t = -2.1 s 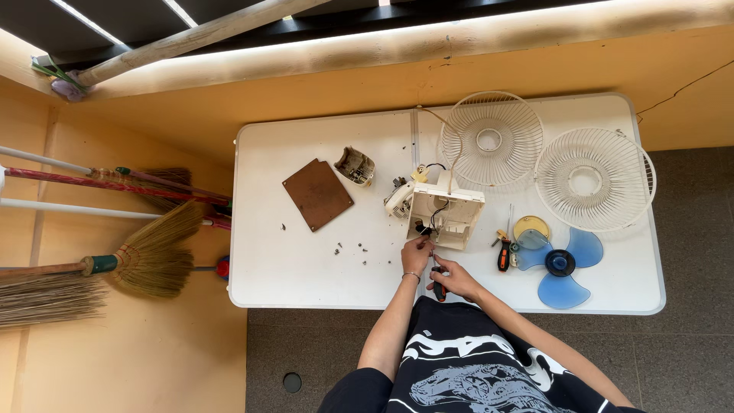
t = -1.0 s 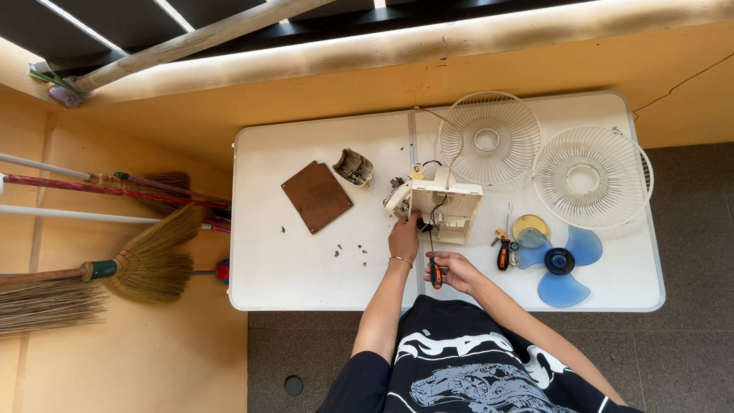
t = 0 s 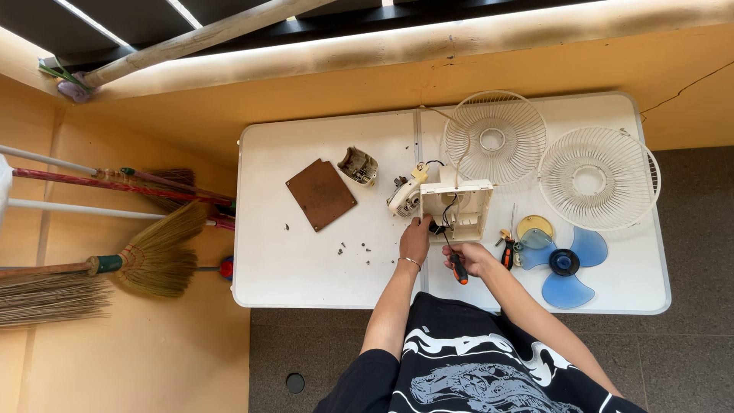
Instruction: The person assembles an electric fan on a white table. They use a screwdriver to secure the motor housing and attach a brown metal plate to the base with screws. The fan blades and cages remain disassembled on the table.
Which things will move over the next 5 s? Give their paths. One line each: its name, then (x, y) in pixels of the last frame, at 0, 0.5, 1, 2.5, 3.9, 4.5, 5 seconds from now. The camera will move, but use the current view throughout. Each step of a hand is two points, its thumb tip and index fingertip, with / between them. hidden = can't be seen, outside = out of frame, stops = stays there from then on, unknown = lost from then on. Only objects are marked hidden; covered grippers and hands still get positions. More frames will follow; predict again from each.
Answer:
left hand: (422, 232)/(430, 219) (423, 231)/(430, 218) (423, 232)/(431, 218) (424, 233)/(432, 220) (449, 240)/(442, 241) (421, 191)/(441, 172) (422, 190)/(440, 171)
right hand: (449, 244)/(444, 248) (440, 249)/(440, 252) (438, 248)/(445, 253) (437, 244)/(443, 248) (460, 272)/(450, 272) (454, 268)/(461, 258) (446, 261)/(455, 252)

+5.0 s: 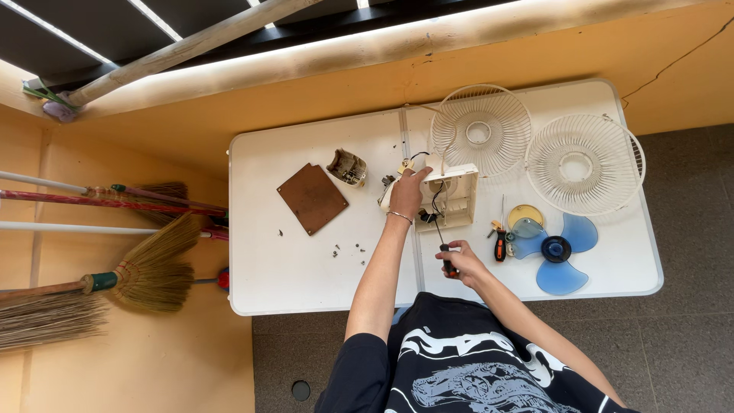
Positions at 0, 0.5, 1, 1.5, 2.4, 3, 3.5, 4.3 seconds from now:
right hand: (442, 257)/(451, 247) (444, 252)/(440, 257) (443, 242)/(438, 249) (442, 233)/(435, 239) (438, 229)/(440, 234) (438, 227)/(441, 226) (445, 218)/(442, 217) (440, 220)/(443, 223)

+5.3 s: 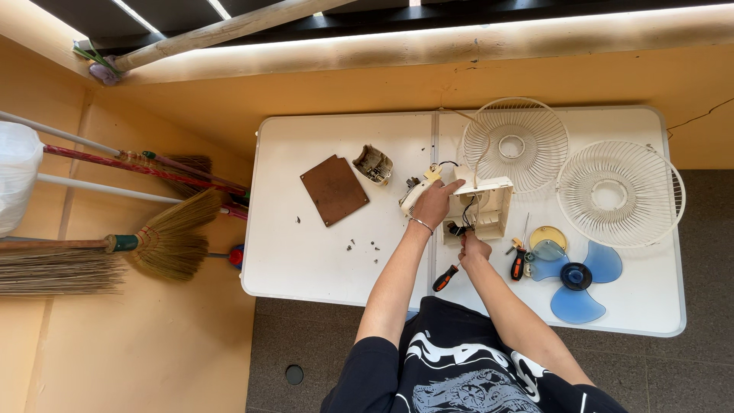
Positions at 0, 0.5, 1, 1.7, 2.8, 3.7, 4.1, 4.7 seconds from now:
long screwdriver with black and orange handle: (454, 268) (464, 274) (476, 279) (495, 287) (495, 287) (495, 287) (475, 297) (476, 294)
small black wired capacitor: (455, 228) (455, 228) (455, 228) (459, 233) (492, 234) (473, 239) stops
left hand: (443, 196)/(463, 180) (442, 195)/(462, 178) (433, 228)/(435, 219) (456, 254)/(447, 227) (444, 264)/(455, 244) (449, 265)/(450, 256) (392, 253)/(393, 251) (393, 265)/(396, 257)
right hand: (465, 230)/(465, 236) (459, 236)/(462, 240) (459, 254)/(466, 250) (464, 241)/(469, 227) (500, 234)/(500, 227) (492, 254)/(487, 248) (466, 274)/(467, 272) (468, 272)/(467, 270)

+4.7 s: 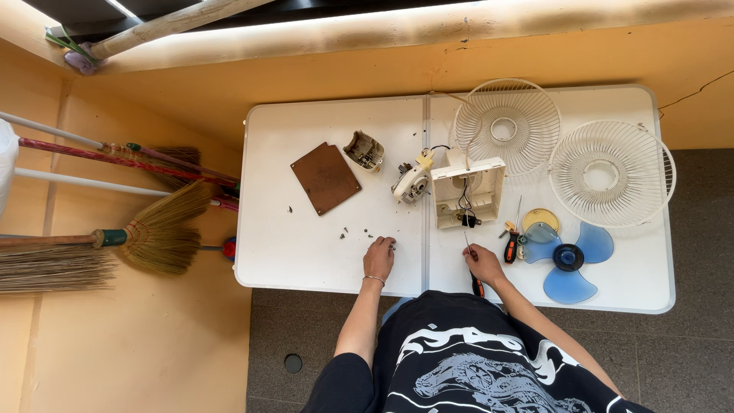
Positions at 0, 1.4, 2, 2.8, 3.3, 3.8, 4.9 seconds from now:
long screwdriver with black and orange handle: (474, 273) (495, 248) (492, 235) stops
left hand: (390, 250)/(393, 242) (394, 249)/(394, 247) (396, 252)/(392, 238) (390, 271)/(392, 268) (397, 253)/(401, 248) (410, 115)/(403, 92) (416, 69)/(408, 41)
right hand: (465, 255)/(464, 254) (497, 232)/(502, 236) (476, 281)/(474, 276) (476, 277)/(477, 273) (472, 265)/(474, 267) (498, 120)/(507, 91) (476, 84)/(485, 53)

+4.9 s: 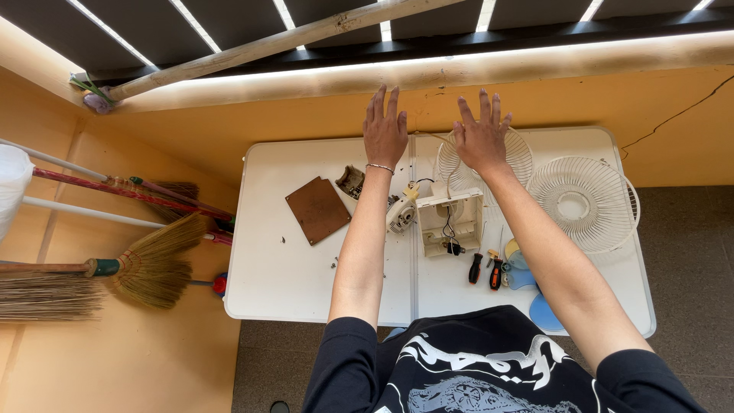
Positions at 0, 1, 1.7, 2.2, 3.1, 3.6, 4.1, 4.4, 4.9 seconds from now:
small black wired capacitor: (453, 248) (453, 248) (453, 248) (454, 251) (442, 248) (439, 248) (424, 240) (421, 237) (417, 234)
left hand: (403, 112)/(396, 89) (414, 143)/(409, 121) (363, 273)/(364, 264) (384, 271)/(384, 262) (441, 258)/(431, 249) (439, 248)/(433, 251) (426, 246)/(419, 244) (423, 242)/(415, 241) (417, 238)/(409, 235)
right hand: (456, 125)/(463, 99) (459, 136)/(464, 112) (466, 258)/(465, 257) (461, 256)/(465, 249) (457, 248)/(460, 248) (473, 228)/(475, 226) (470, 234)/(471, 235) stops

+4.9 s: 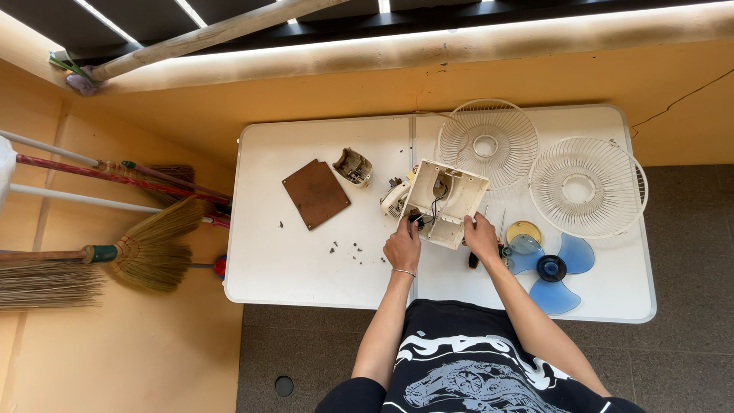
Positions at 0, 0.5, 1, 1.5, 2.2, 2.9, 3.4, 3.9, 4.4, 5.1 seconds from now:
left hand: (415, 222)/(407, 219) (419, 225)/(407, 214) (418, 222)/(407, 212) (414, 224)/(404, 213) (388, 261)/(379, 258) (381, 234)/(382, 234) (378, 221)/(380, 219) (414, 220)/(418, 233) (412, 250)/(406, 252) (385, 214)/(391, 221)

